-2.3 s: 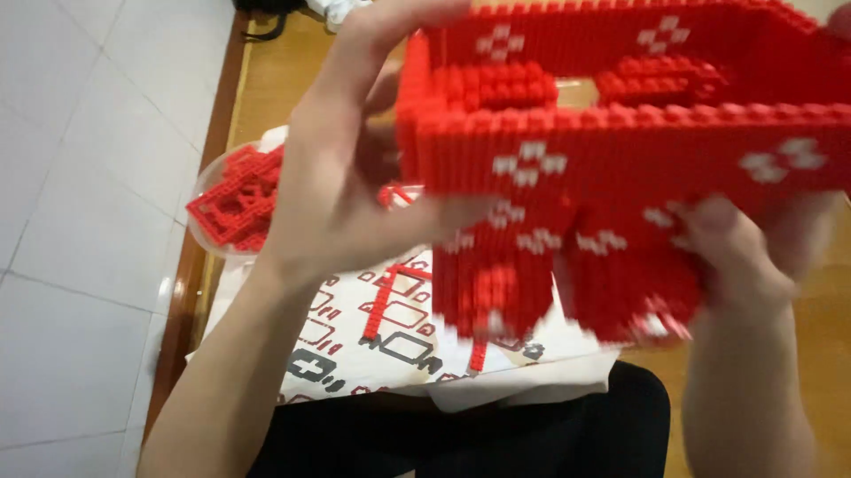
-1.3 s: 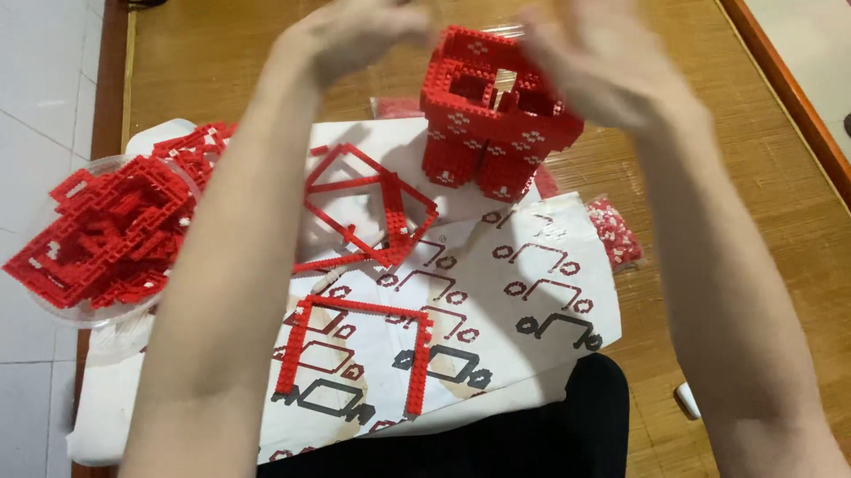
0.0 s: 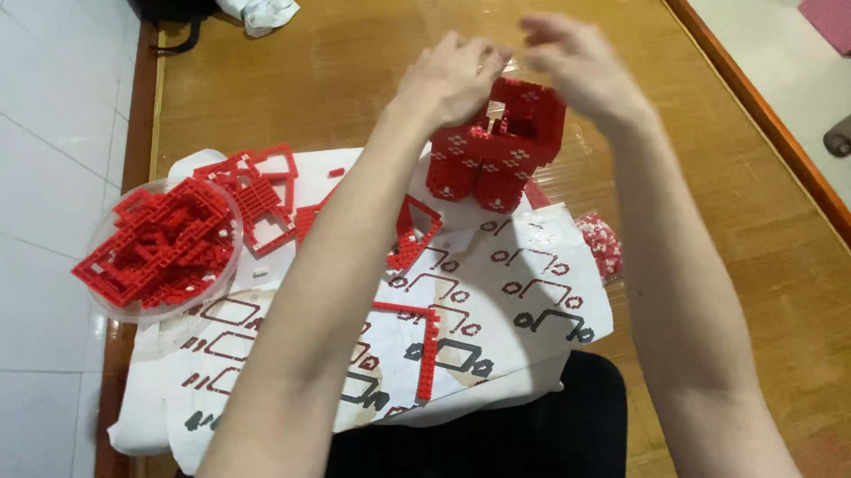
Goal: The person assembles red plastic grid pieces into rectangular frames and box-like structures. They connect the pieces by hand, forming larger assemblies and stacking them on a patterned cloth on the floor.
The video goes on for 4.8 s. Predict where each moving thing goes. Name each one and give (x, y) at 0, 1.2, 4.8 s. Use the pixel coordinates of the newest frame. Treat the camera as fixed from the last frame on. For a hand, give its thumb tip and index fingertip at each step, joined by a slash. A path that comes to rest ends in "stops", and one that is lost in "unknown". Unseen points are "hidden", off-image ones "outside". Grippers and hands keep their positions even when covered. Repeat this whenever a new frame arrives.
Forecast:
red block model with white flowers: (495, 139) (500, 146) (463, 158)
right hand: (530, 57)/(523, 42) (529, 138)/(499, 131) (420, 128)/(475, 175)

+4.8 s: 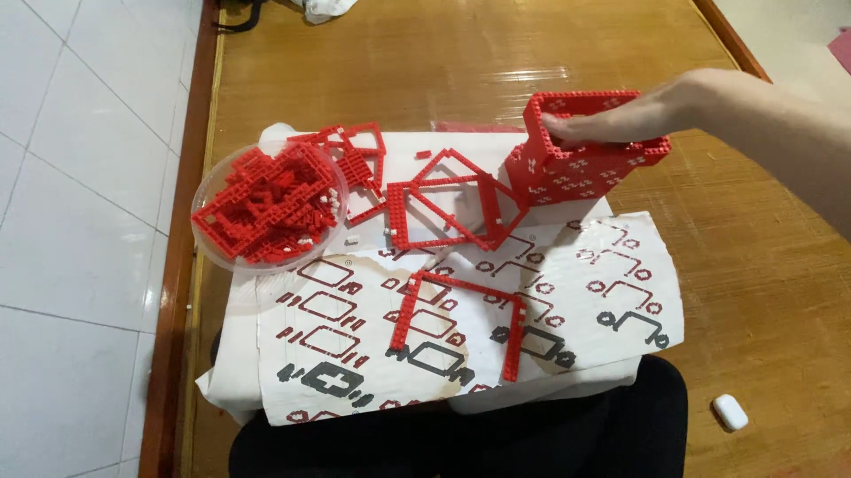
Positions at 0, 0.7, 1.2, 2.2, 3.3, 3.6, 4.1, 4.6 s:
red block model with white flowers: (582, 153) (573, 141) (572, 161) (565, 152) (575, 145) stops
stack of red rectangular frames: (452, 206) (452, 206) (452, 206) (452, 206) (456, 207) (450, 204) (447, 200) (264, 182)
right hand: (542, 119)/(580, 172) (614, 152)/(572, 144) (619, 172)/(579, 165) (598, 152)/(597, 139) (486, 230)/(504, 236) (501, 219)/(514, 219) (487, 205)/(494, 196) (323, 167)/(319, 122)

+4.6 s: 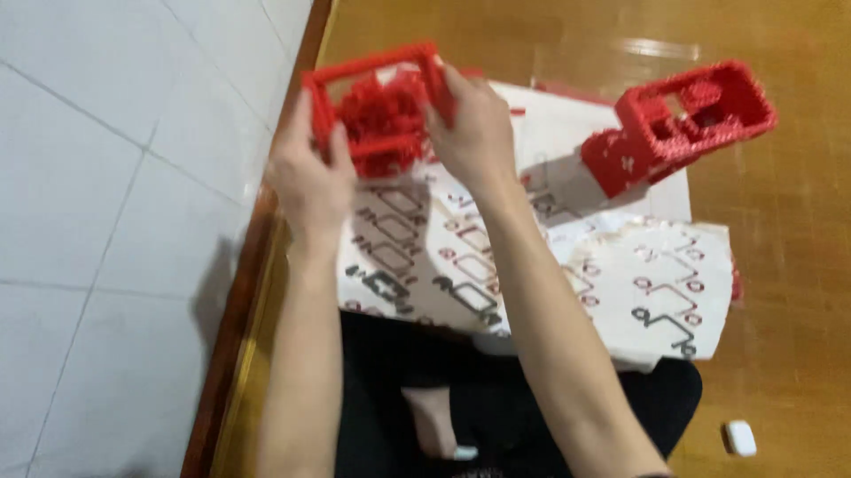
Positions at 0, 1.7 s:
stack of red rectangular frames: (379, 106) (349, 177)
left hand: (337, 127)/(306, 88) (338, 199)/(305, 184)

